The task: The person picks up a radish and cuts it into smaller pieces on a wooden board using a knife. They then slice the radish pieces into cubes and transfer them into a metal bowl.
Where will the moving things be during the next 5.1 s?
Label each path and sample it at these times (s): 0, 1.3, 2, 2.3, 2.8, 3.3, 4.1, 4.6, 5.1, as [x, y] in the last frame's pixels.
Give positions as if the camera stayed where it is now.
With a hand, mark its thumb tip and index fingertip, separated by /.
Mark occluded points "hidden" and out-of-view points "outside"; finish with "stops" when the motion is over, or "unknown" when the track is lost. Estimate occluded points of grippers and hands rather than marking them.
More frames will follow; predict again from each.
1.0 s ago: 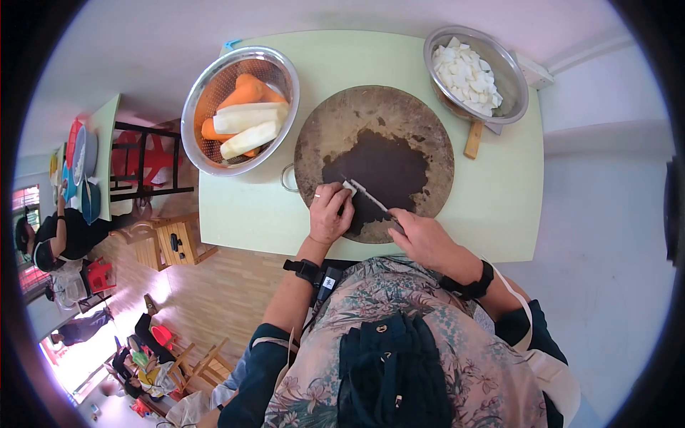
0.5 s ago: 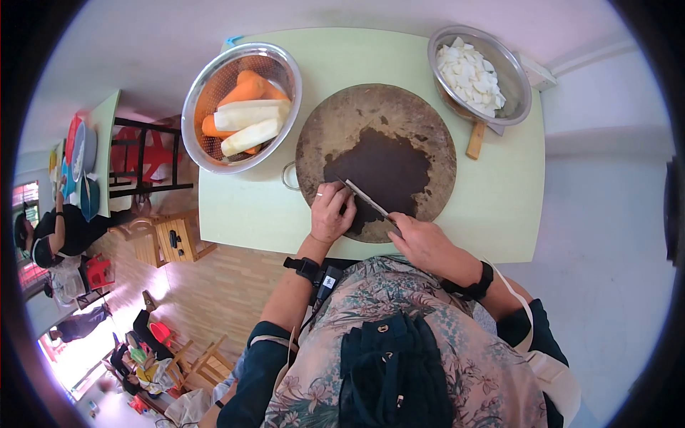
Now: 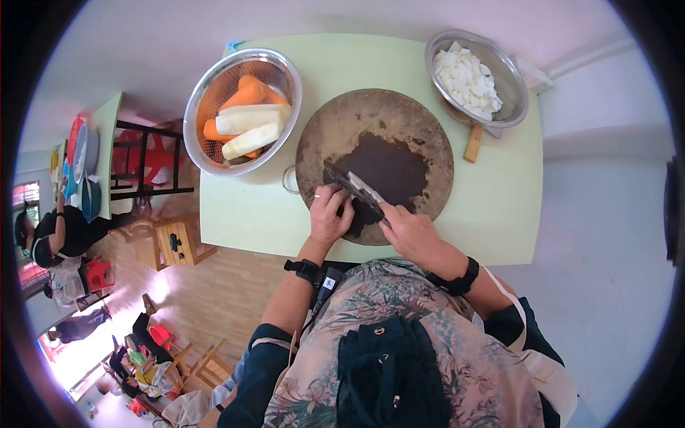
dark cleaver knife: [355, 190] [478, 103] [479, 98] [498, 96] [438, 173] [424, 180] [436, 174] [429, 187] [387, 191]
bunch of white radish slices: [362, 185] [495, 94] hidden hidden hidden hidden hidden hidden hidden
white radish chunk: hidden [351, 195] [351, 195] [351, 195] [351, 195] [350, 194] [348, 194] [369, 180] [370, 178]
left hand: [346, 200]/[347, 194] [474, 83]/[479, 79] [467, 69]/[478, 68] [449, 60]/[455, 52] [388, 232]/[397, 224] [487, 106]/[501, 84] [348, 211]/[345, 191] [364, 196]/[365, 180] [369, 193]/[371, 183]
right hand: [383, 226]/[385, 208] [502, 135]/[502, 114] [503, 136]/[502, 114] [509, 147]/[518, 130] [453, 217]/[458, 200] [434, 221]/[444, 204] [447, 207]/[454, 194] [437, 209]/[443, 201] [411, 224]/[419, 217]

